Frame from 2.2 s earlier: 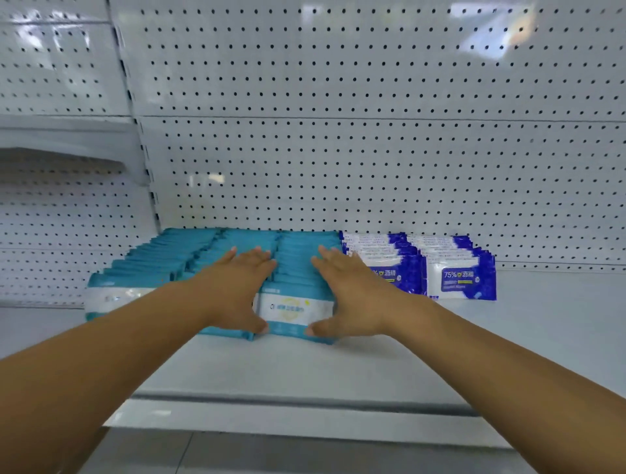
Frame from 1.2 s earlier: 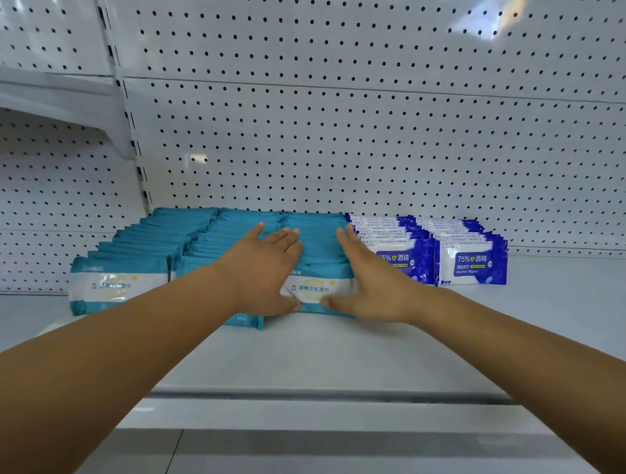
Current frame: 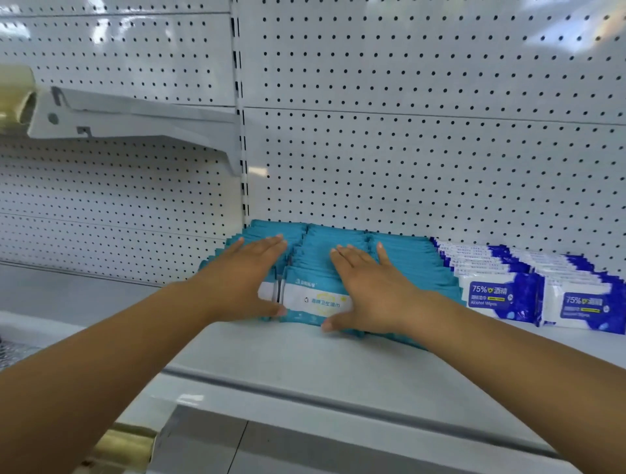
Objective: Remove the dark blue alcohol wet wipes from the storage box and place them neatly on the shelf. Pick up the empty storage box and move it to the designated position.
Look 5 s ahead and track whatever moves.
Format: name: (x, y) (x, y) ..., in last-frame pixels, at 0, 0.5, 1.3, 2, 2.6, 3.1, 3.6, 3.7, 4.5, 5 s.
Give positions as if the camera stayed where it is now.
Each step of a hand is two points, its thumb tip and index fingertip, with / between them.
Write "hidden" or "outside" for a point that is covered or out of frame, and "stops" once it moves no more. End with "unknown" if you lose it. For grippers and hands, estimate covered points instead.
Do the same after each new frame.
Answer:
left hand: (287, 307)/(287, 235) (227, 304)/(241, 241) (274, 314)/(282, 240) (326, 315)/(325, 244) outside outside outside outside unknown
right hand: (319, 322)/(331, 246) (252, 309)/(265, 243) (302, 319)/(304, 239) (344, 315)/(348, 242) outside unknown

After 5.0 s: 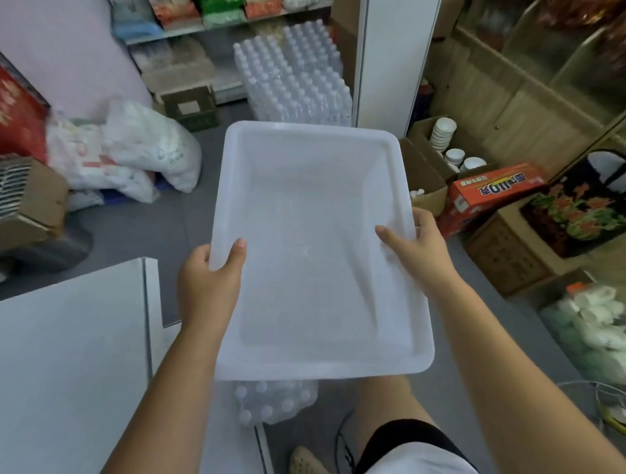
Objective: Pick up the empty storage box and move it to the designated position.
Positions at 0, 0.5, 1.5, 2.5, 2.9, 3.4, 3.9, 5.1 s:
white plastic storage box: (318, 251) (498, 132) outside hidden hidden hidden hidden hidden
left hand: (238, 239)/(235, 254) (439, 108)/(424, 127) outside unknown
right hand: (379, 225)/(402, 212) (567, 115)/(572, 115) outside unknown

